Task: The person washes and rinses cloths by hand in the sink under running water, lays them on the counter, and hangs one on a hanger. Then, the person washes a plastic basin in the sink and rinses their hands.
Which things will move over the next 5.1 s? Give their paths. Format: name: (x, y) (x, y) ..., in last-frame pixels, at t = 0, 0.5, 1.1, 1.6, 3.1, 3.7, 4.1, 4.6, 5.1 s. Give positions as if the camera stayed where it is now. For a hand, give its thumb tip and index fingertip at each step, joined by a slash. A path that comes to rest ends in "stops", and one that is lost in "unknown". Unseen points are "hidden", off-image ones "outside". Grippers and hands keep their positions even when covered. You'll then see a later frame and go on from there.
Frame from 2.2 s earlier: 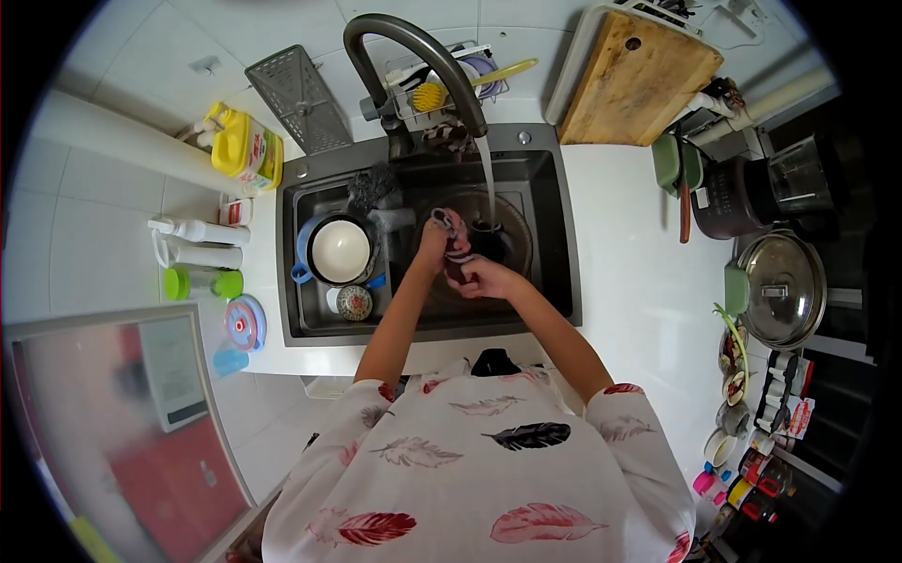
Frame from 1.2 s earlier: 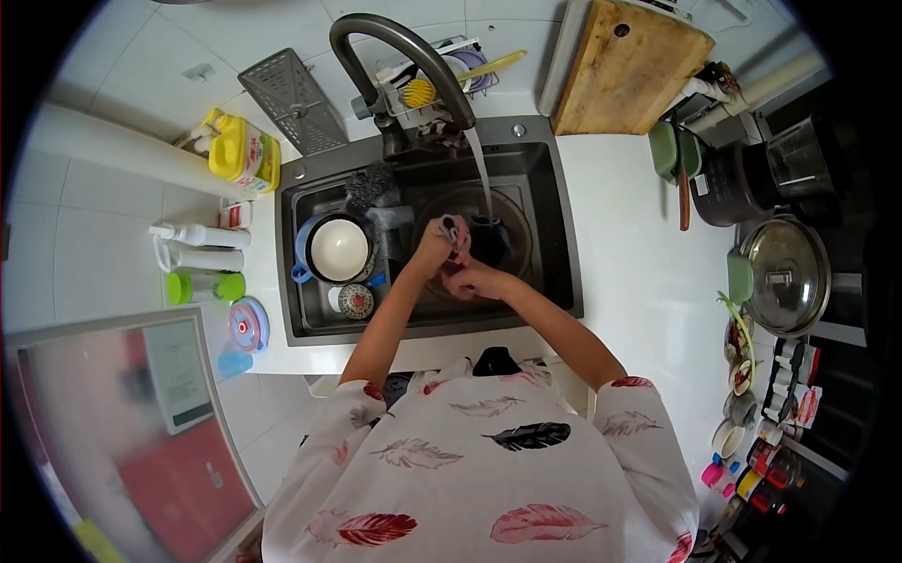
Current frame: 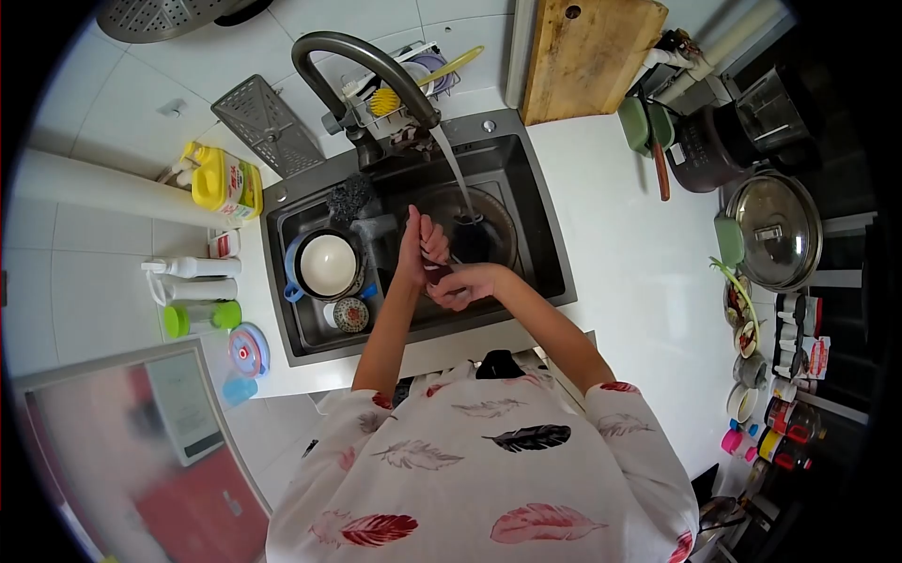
maroon cloth with pale trim: (437, 269) (448, 263) (459, 289) (610, 377) (652, 415) (646, 401) (644, 392) (624, 359) (624, 359)
left hand: (405, 208)/(420, 237) (421, 220)/(434, 251) (486, 249)/(466, 275) (613, 351)/(620, 350) (665, 344)/(669, 330) (635, 375)/(654, 362) (631, 371)/(648, 354) (457, 291)/(463, 283) (446, 277)/(448, 270)
right hand: (442, 295)/(438, 290) (439, 278)/(447, 263) (460, 317)/(459, 308) (594, 369)/(610, 362) (667, 454)/(665, 450) (671, 418)/(686, 422) (651, 405)/(671, 399) (478, 270)/(480, 255) (469, 263)/(467, 257)

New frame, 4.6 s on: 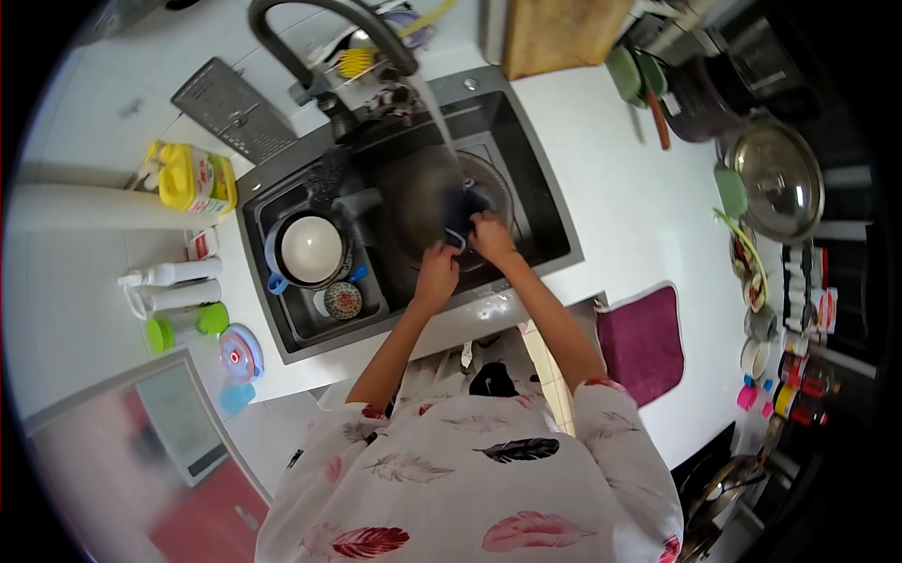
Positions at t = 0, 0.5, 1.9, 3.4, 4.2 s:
dark blue cloth with pale trim: (464, 217) (462, 224) (431, 255) (441, 261) (453, 256)
left hand: (455, 261)/(460, 252) (440, 248)/(442, 241) (424, 246)/(430, 229) (444, 236)/(452, 244) (443, 249)/(445, 237)
right hand: (474, 237)/(475, 221) (463, 232)/(461, 226) (426, 266)/(411, 252) (460, 244)/(431, 214) (453, 260)/(442, 242)

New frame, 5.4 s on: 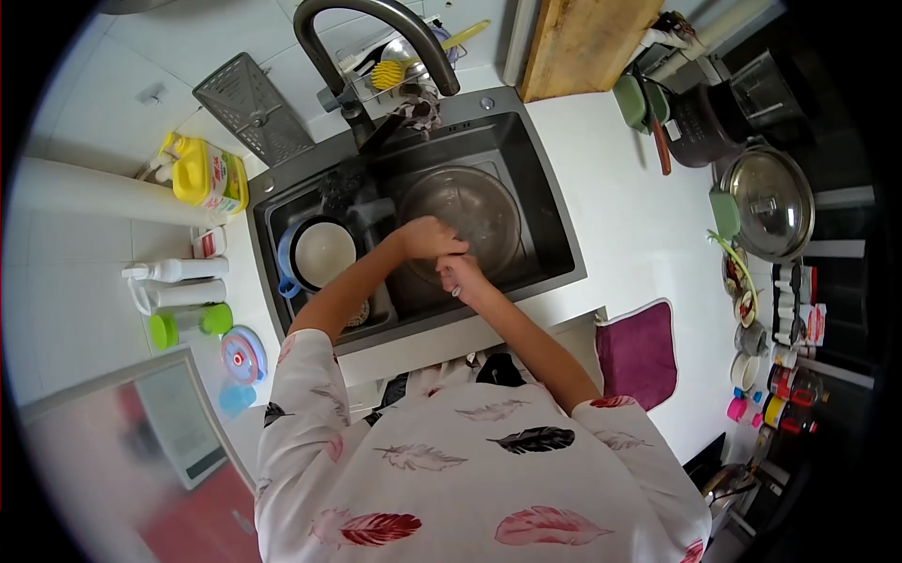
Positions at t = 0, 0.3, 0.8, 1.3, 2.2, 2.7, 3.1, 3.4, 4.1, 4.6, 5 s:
dark blue cloth with pale trim: (454, 276) (461, 278) (528, 324) (611, 415) (677, 503) (671, 538) (656, 528) (646, 523) (666, 471) (668, 471) (659, 458)
left hand: (450, 249)/(456, 244) (469, 245)/(474, 243) (505, 282)/(516, 273) (578, 384)/(590, 370) (663, 446)/(658, 448) (642, 504)/(652, 495) (635, 479)/(640, 476) (643, 466)/(644, 462) (644, 447)/(663, 438) (646, 445)/(665, 435) unknown
right hand: (440, 263)/(445, 266) (451, 258)/(462, 263) (498, 294)/(497, 293) (577, 391)/(578, 394) (660, 505)/(669, 504) (666, 522)/(669, 524) (654, 532)/(658, 532) (643, 527)/(644, 527) (646, 461)/(661, 461) (651, 460)/(667, 460) (639, 472)/(654, 474)

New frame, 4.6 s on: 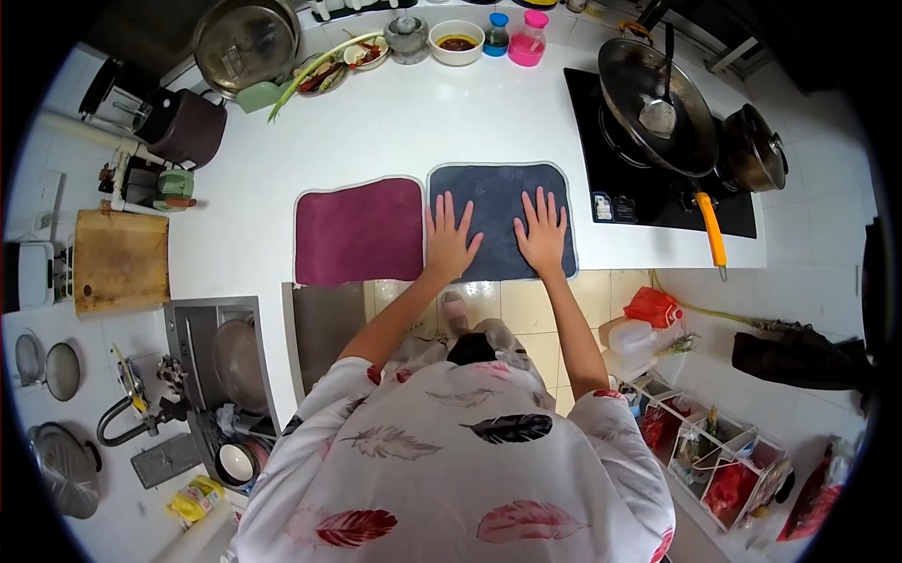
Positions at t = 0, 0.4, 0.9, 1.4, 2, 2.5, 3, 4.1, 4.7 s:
dark blue cloth with pale trim: (499, 221) (498, 219) (476, 232) (347, 281) hidden hidden hidden hidden hidden
brown and white striped cloth: (159, 372) (159, 372) (159, 372) (159, 372) (173, 386) (229, 377) (256, 363) (228, 380) (248, 360)
right hand: (521, 220)/(529, 193) (542, 237)/(556, 212) (436, 198)/(443, 170) (219, 374)/(207, 372) (189, 384)/(179, 378) (236, 373)/(235, 362) (262, 351)/(258, 346) (225, 352)/(220, 344) (271, 356)/(254, 355)

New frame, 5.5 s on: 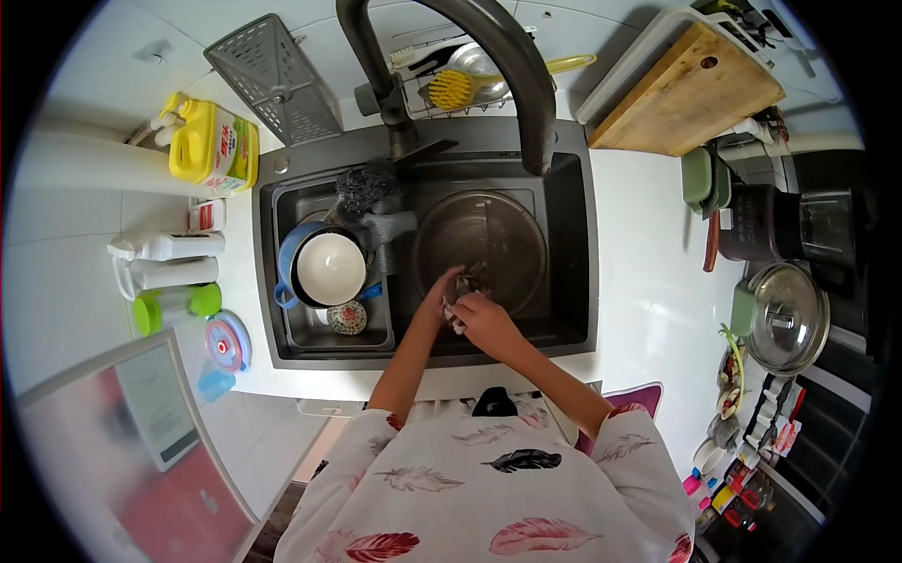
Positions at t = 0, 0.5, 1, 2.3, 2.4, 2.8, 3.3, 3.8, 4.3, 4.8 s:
brown and white striped cloth: (465, 293) (494, 287) (482, 293) (465, 280) (469, 279) (466, 273) (481, 257) (470, 260) (472, 286) (483, 285)
left hand: (456, 265)/(473, 269) (468, 271)/(498, 274) (489, 312)/(493, 304) (461, 264)/(467, 270) (462, 268)/(466, 271) (456, 271)/(443, 258) (458, 276)/(449, 254) (465, 270)/(461, 270) (459, 260)/(480, 268) (464, 264)/(490, 269)
right hand: (465, 319)/(462, 311) (512, 264)/(497, 262) (486, 268)/(473, 258) (482, 280)/(481, 268) (485, 280)/(486, 268) (485, 288)/(490, 274) (508, 258)/(518, 252) (491, 267)/(490, 247) (470, 325)/(459, 320) (500, 253)/(484, 252)

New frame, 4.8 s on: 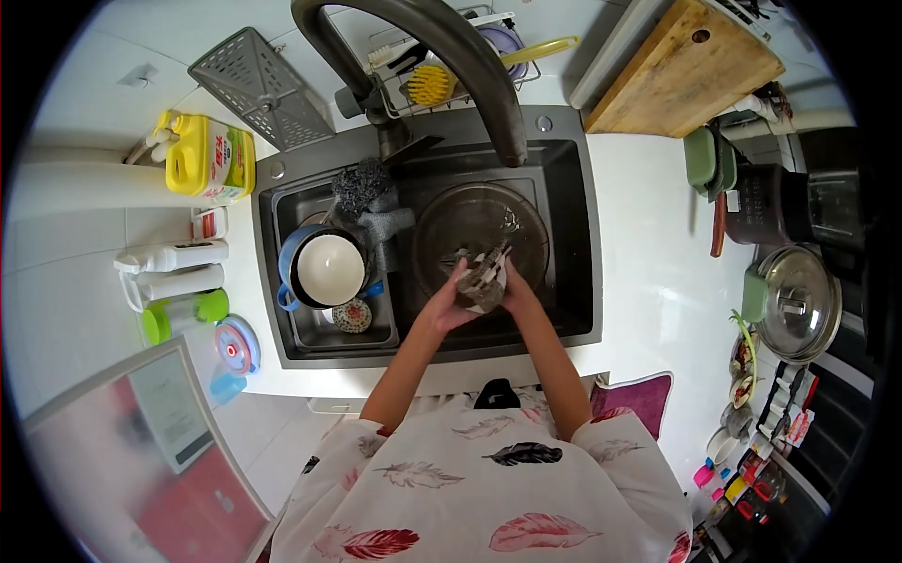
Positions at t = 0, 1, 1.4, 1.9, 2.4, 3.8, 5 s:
brown and white striped cloth: (482, 279) (483, 266) (479, 294) (486, 279) (473, 274) (460, 292) (501, 355)
left hand: (461, 259)/(489, 262) (492, 293)/(482, 286) (475, 289)/(491, 297) (489, 313)/(481, 312) (473, 278)/(483, 273) (432, 244)/(427, 234) (545, 335)/(529, 337)
right hand: (499, 246)/(483, 244) (477, 256)/(480, 257) (493, 261)/(478, 260) (482, 260)/(478, 259) (470, 259)/(473, 250) (475, 304)/(479, 270) (515, 303)/(495, 304)

